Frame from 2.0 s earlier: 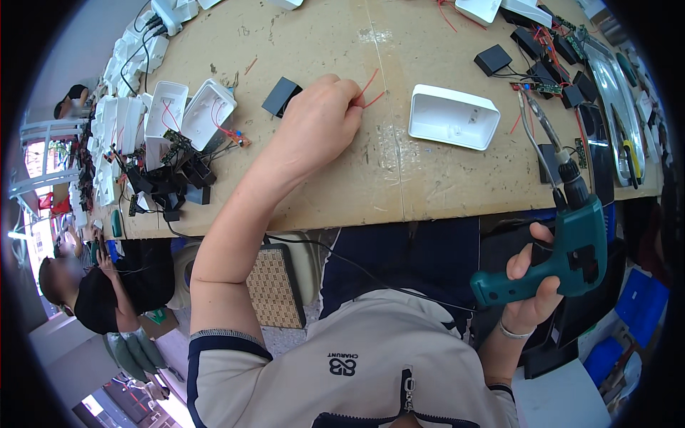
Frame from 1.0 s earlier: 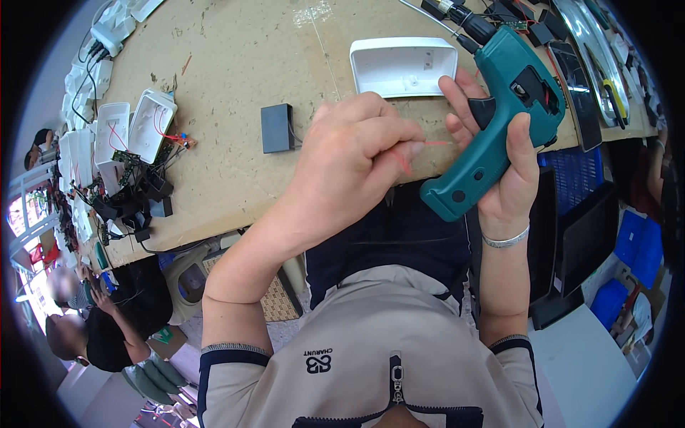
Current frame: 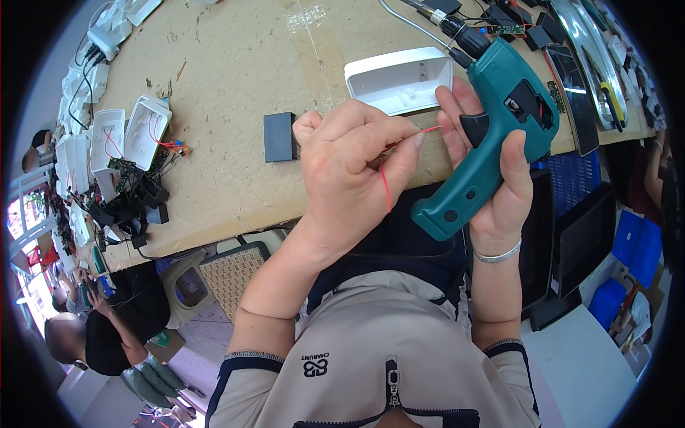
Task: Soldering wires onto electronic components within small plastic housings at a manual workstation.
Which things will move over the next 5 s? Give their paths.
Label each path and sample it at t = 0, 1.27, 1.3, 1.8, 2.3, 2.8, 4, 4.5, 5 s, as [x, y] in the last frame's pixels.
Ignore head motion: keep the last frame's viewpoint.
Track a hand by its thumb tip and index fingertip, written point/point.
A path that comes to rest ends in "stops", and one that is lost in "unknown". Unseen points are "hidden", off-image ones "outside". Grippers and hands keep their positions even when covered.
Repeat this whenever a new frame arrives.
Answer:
green soldering gun: hidden [538, 239] [538, 239] [528, 220] [527, 212] [528, 211] [528, 212] [530, 215] [550, 247]
white plastic housing: [398, 81] [420, 76] [420, 76] [420, 74] [420, 73] hidden hidden [421, 73] [422, 72]
left hand: [411, 142]/[410, 138] [403, 91]/[404, 86] stops

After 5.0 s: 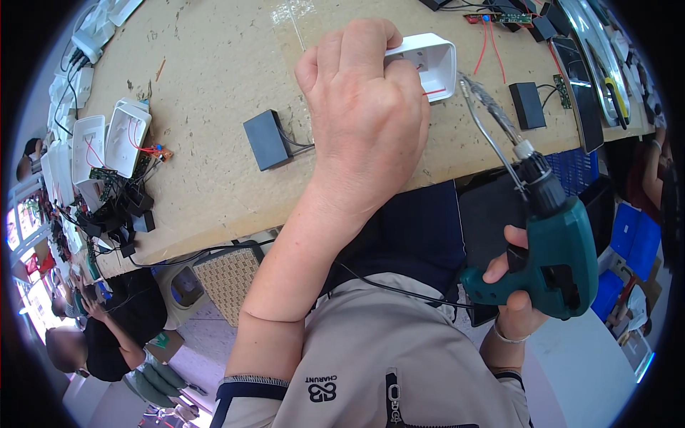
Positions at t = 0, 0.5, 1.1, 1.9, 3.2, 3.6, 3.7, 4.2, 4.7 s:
green soldering gun: [557, 255] [572, 256] [553, 153] [562, 143] [552, 212] [552, 204] [553, 201] stops
white plastic housing: [421, 62] [415, 69] [399, 70] [399, 70] [420, 61] stops
left hand: [403, 84]/[402, 73] [413, 113]/[418, 92] [422, 141]/[442, 129] [425, 132]/[428, 122] [400, 74]/[395, 71] stops
right hand: [513, 304]/[540, 218] [533, 303]/[561, 217] [582, 211]/[514, 117] [559, 205]/[521, 108] [524, 257]/[527, 184] [522, 250]/[529, 175] [522, 247]/[531, 172] [518, 245]/[527, 171] [511, 243]/[520, 185]

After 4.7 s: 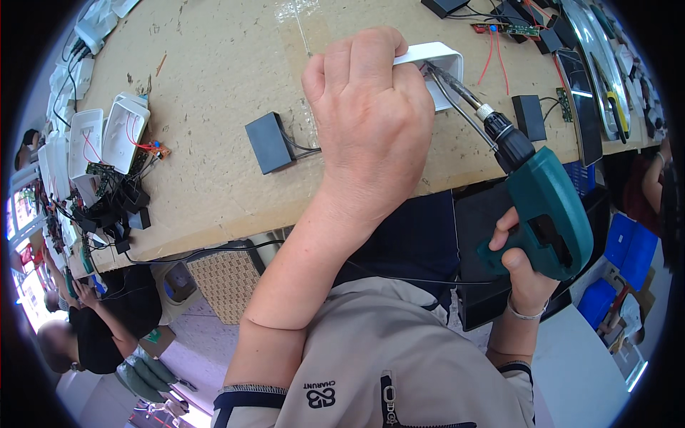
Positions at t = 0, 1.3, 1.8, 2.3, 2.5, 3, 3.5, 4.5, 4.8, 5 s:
green soldering gun: [547, 211] [556, 244] [574, 247] [585, 256] [612, 260] [597, 252] [585, 210] [587, 220] stops
white plastic housing: [428, 66] [430, 68] [444, 74] [376, 50] [156, 76] [103, 114] stops
black module with circuit board and red wires: [271, 142] [271, 142] [283, 139] [247, 145] hidden hidden hidden hidden hidden hidden
white plastic housing: hidden hidden hidden outside outside outside outside [376, 51] stops
left hand: [409, 79]/[401, 75] [406, 89]/[402, 82] [422, 99]/[413, 84] [370, 105]/[314, 26] [148, 137]/[115, 102] [110, 124]/[64, 146] outside outside outside outside
right hand: [507, 255]/[518, 196] [515, 288]/[531, 210] [542, 289]/[549, 218] [561, 290]/[569, 219] [585, 307]/[594, 220] [565, 309]/[577, 213] [567, 264]/[563, 182] [571, 267]/[565, 193] stops

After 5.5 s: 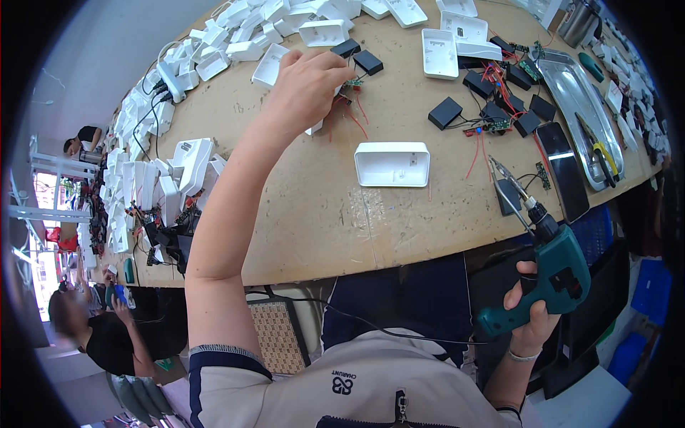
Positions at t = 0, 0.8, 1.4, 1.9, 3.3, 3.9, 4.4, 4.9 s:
green soldering gun: [558, 270] [563, 272] [483, 261] [485, 239] [482, 197] [502, 218] [535, 260] [523, 315]
white plastic housing: [392, 165] [392, 165] [392, 165] [392, 165] [392, 165] [392, 165] [392, 165] [429, 191]
white plastic housing: [321, 66] [316, 85] [316, 85] hidden hidden hidden hidden hidden
black module with circuit board and red wires: [346, 48] [287, 59] [338, 186] [315, 220] [304, 211] [324, 223] stops
left hand: [327, 86]/[351, 76] [242, 34]/[249, 15] [346, 190]/[353, 170] [393, 234]/[395, 224] [395, 209]/[394, 202] [414, 226]/[416, 222] [415, 222]/[419, 220] [420, 200]/[419, 193]
right hand: [543, 305]/[545, 253] [549, 306]/[550, 255] [492, 298]/[458, 233] [502, 269]/[459, 211] [496, 209]/[462, 173] [517, 235]/[484, 196] [530, 296]/[508, 241] [490, 352]/[510, 296]

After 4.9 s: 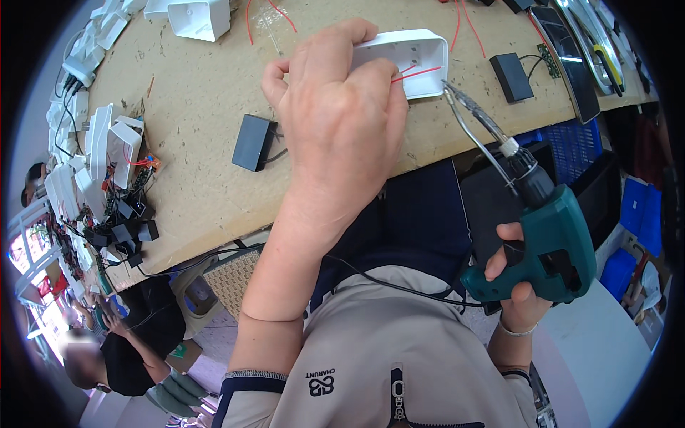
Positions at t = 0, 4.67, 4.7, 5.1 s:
green soldering gun: [554, 242] [572, 252] [572, 251] [570, 244]
white plastic housing: [401, 64] [408, 64] [408, 63] [387, 57]
left hand: [389, 82]/[386, 72] [408, 98]/[411, 76] [410, 101]/[414, 79] [403, 117]/[417, 94]
right hand: [520, 297]/[530, 211] [529, 304]/[554, 212] [530, 303]/[555, 211] [531, 294]/[554, 204]

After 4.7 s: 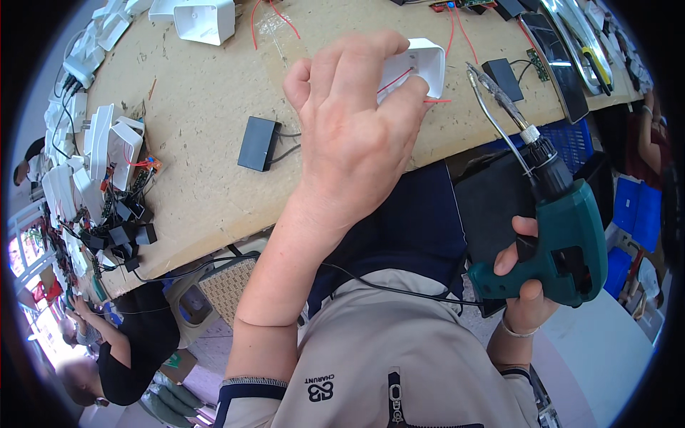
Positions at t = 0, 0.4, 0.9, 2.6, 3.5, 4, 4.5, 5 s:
green soldering gun: [567, 241] [565, 234] [561, 240] [541, 200] [541, 195] [539, 198] [536, 201] [544, 213]
white plastic housing: [407, 68] [387, 63] [405, 67] hidden [414, 63] stops
left hand: [409, 104]/[412, 83] [402, 119]/[416, 97] [396, 95]/[400, 82] unknown
right hand: [530, 292]/[548, 206] [530, 284]/[548, 199] [522, 291]/[542, 206] [504, 252]/[517, 175] [498, 244]/[517, 180] [490, 247]/[519, 178] [486, 261]/[519, 179] unknown

